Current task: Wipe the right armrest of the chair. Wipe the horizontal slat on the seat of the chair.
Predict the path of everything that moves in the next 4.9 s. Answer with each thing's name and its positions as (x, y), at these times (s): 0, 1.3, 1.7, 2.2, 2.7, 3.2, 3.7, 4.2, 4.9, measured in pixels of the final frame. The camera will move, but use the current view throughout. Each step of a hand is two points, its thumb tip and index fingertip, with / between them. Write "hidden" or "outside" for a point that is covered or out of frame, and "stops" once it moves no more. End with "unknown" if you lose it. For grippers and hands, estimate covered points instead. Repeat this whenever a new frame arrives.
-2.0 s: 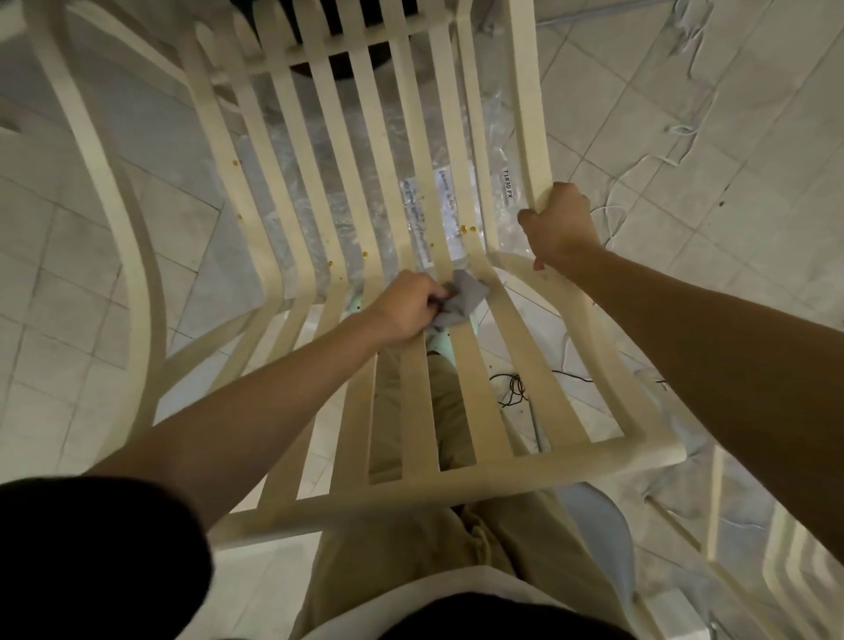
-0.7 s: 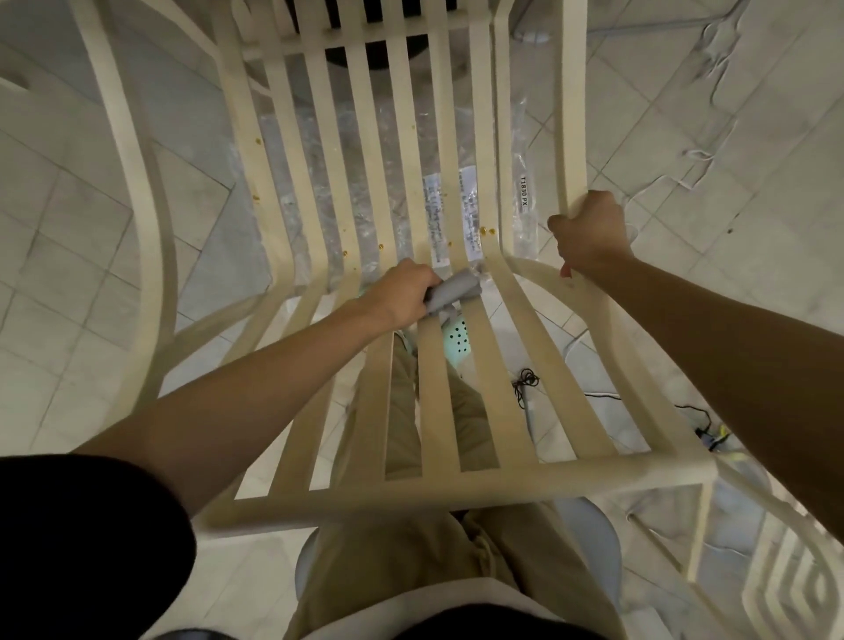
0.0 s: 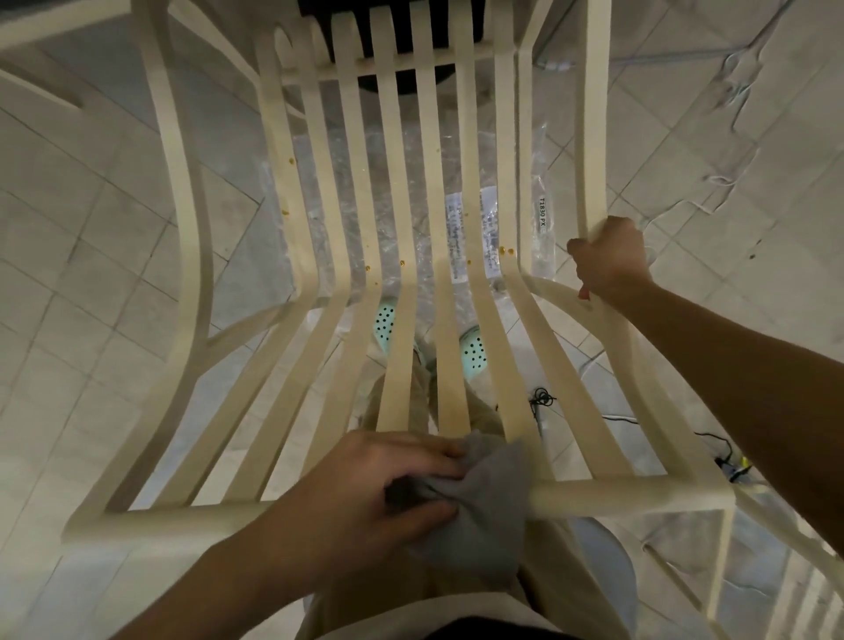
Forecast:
grey cleaning cloth: (477, 504) (405, 523) (335, 461) (404, 314) (384, 412) (321, 411) (338, 325) (213, 544) (294, 338)
left hand: (460, 509)/(490, 471) (398, 519)/(430, 480) (286, 489)/(302, 451) (269, 494)/(283, 461) (272, 549)/(273, 460) (214, 538)/(222, 473) (218, 539)/(222, 474) (198, 530)/(205, 424) (179, 348)/(169, 295)
right hand: (579, 241)/(588, 242) (393, 505)/(367, 464) (369, 442)/(368, 438) (429, 328)/(415, 312) (395, 406)/(393, 411) (334, 402)/(331, 401) (354, 328)/(357, 329) (244, 501)/(203, 485) (308, 326)/(295, 324)

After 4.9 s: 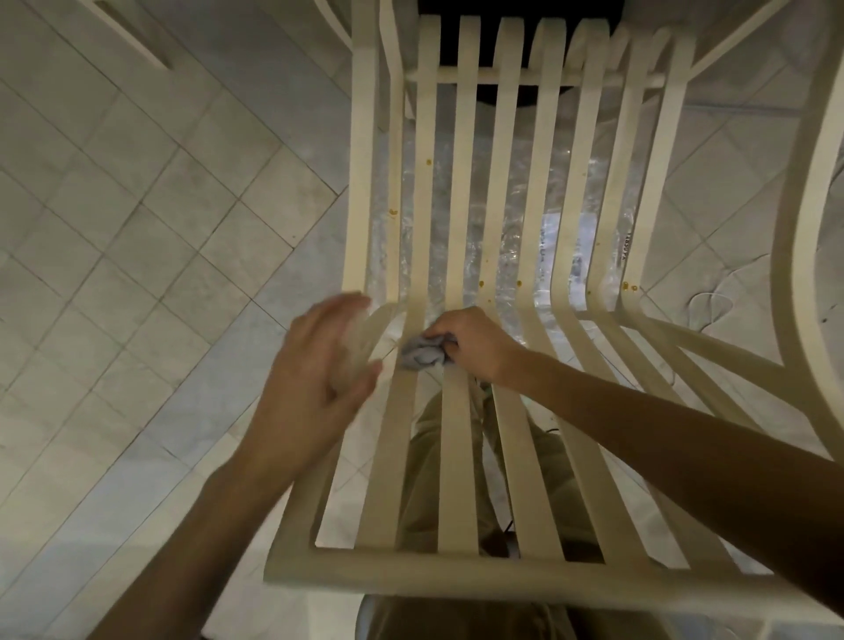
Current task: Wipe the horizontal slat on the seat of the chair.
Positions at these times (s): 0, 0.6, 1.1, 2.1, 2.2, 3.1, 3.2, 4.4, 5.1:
grey cleaning cloth: (426, 351) (488, 275) (476, 300) (481, 287) (480, 278) (487, 184) (488, 216) (530, 309) (533, 249)
left hand: (386, 361)/(368, 298) (503, 352)/(472, 353) (509, 366)/(476, 331) (512, 362)/(482, 328) (511, 361)/(481, 325) (499, 329)/(483, 317) (502, 331)/(486, 318) (528, 353)/(487, 313) (521, 349)/(488, 309)
right hand: (446, 341)/(426, 336) (500, 267)/(495, 265) (484, 291)/(483, 294) (487, 286)/(483, 281) (486, 274)/(480, 268) (489, 183)/(494, 182) (485, 217)/(493, 214) (546, 299)/(537, 304) (539, 236)/(536, 239)

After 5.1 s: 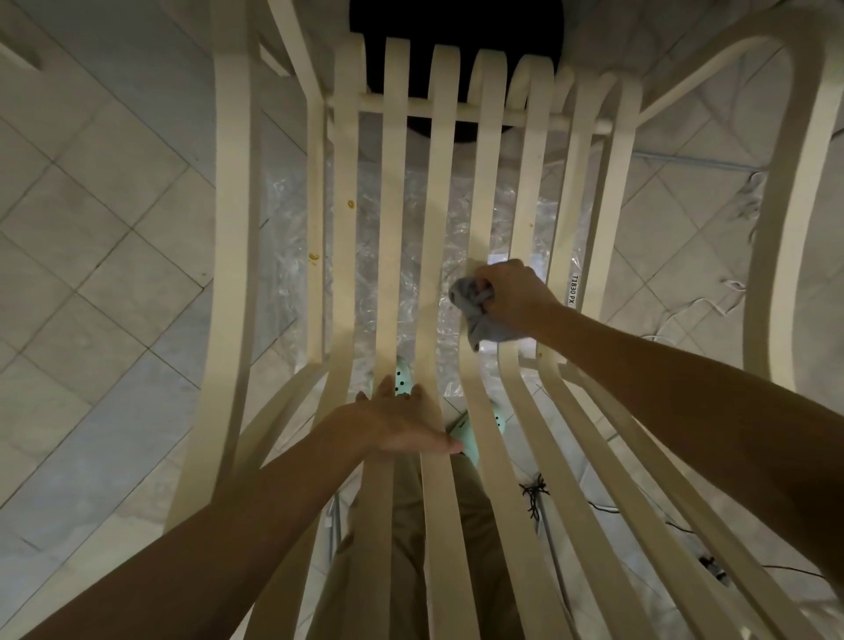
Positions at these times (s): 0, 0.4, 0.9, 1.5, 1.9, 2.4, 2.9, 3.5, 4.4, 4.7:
grey cleaning cloth: (476, 310) (483, 207) (466, 318) (476, 406) (548, 456) (554, 422) (515, 366) (519, 232) (502, 352) (519, 311)
left hand: (463, 446)/(424, 384) (464, 446)/(423, 386) (462, 447)/(422, 387) (489, 439)/(464, 416) (537, 466)/(527, 449) (565, 427)/(564, 402) (525, 398)/(520, 390) (553, 422)/(531, 387) (569, 426)/(542, 380) (571, 429)/(533, 388)
right hand: (482, 295)/(479, 298) (497, 190)/(488, 181) (464, 348)/(471, 319) (486, 403)/(483, 393) (547, 438)/(532, 439) (551, 406)/(553, 416) (517, 370)/(505, 365) (538, 222)/(521, 211) (511, 367)/(502, 349) (530, 333)/(526, 318)

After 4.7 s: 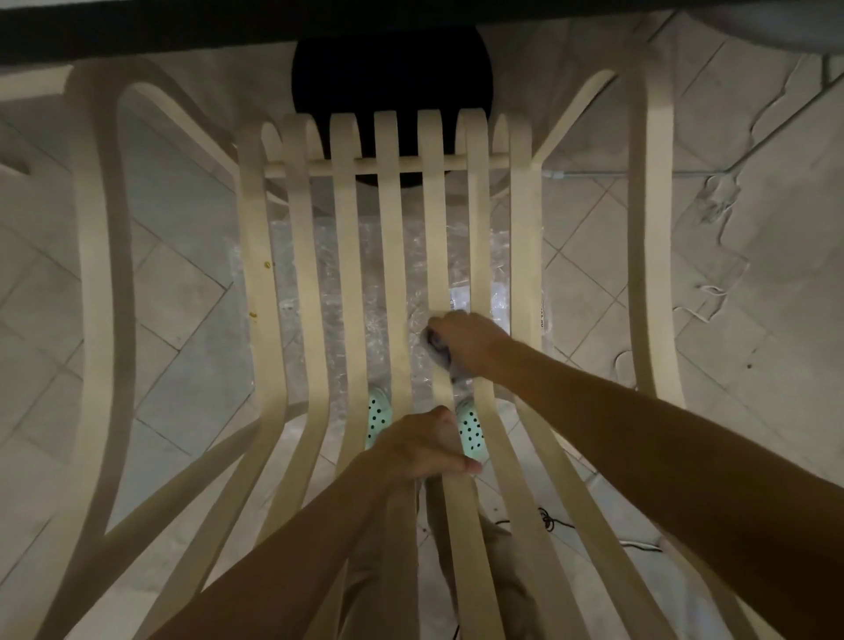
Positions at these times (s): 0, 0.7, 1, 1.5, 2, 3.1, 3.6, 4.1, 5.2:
grey cleaning cloth: (439, 348) (490, 171) (481, 245) (475, 395) (507, 325) (516, 346) (503, 162) (516, 328) (308, 357)
left hand: (486, 467)/(459, 426) (488, 468)/(457, 416) (487, 465)/(459, 413) (487, 469)/(459, 426) (487, 468)/(459, 430) (483, 467)/(458, 426) (488, 468)/(459, 421) (486, 466)/(458, 425) (305, 358)/(297, 330)
right hand: (454, 370)/(445, 355) (498, 167)/(501, 142) (490, 243)/(485, 228) (493, 406)/(483, 409) (510, 323)/(512, 319) (516, 312)/(517, 310) (523, 175)/(513, 175) (527, 345)/(523, 330) (333, 360)/(320, 345)

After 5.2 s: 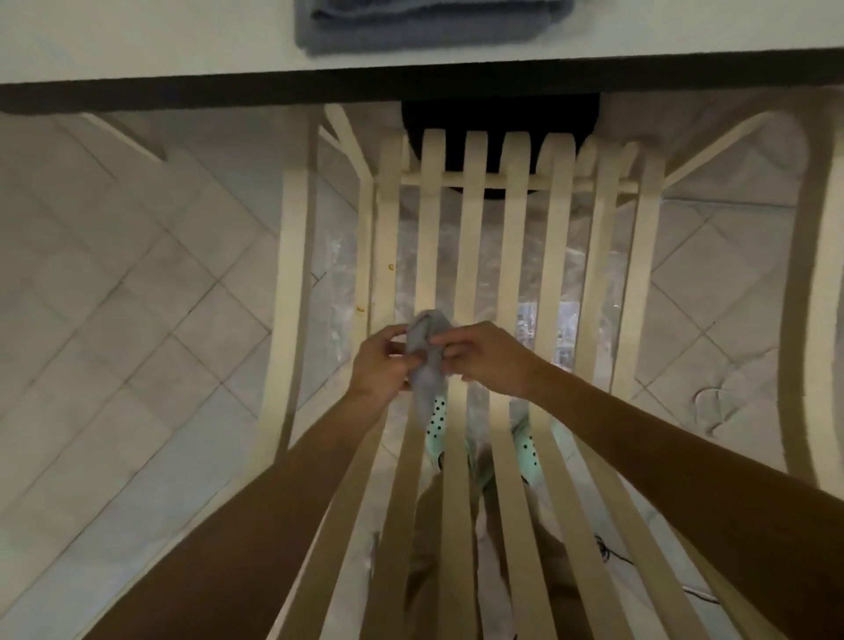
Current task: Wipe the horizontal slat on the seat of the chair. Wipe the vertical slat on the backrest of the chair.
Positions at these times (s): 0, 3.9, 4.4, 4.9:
grey cleaning cloth: (427, 356) (374, 234) (362, 352) (318, 324)
left hand: (426, 357)/(418, 330) (372, 245)/(374, 236) (353, 356)/(362, 355) (316, 340)/(323, 338)

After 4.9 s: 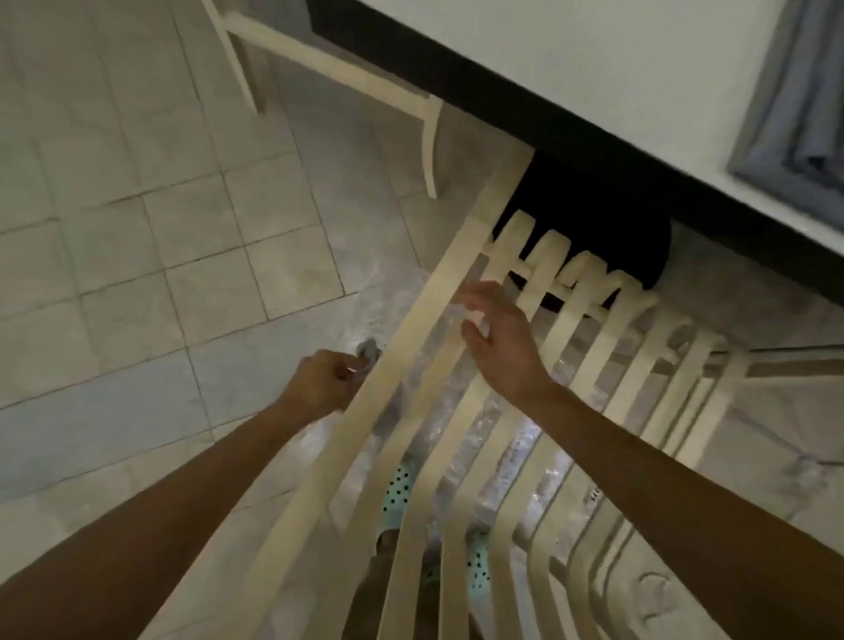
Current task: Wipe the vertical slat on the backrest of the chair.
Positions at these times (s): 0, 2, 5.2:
grey cleaning cloth: (368, 359) (472, 390) (330, 355)
left hand: (360, 375)/(364, 375) (383, 442)/(396, 427) (330, 373)/(336, 362)
right hand: (465, 324)/(450, 303) (484, 397)/(474, 397) (502, 390)/(485, 379)

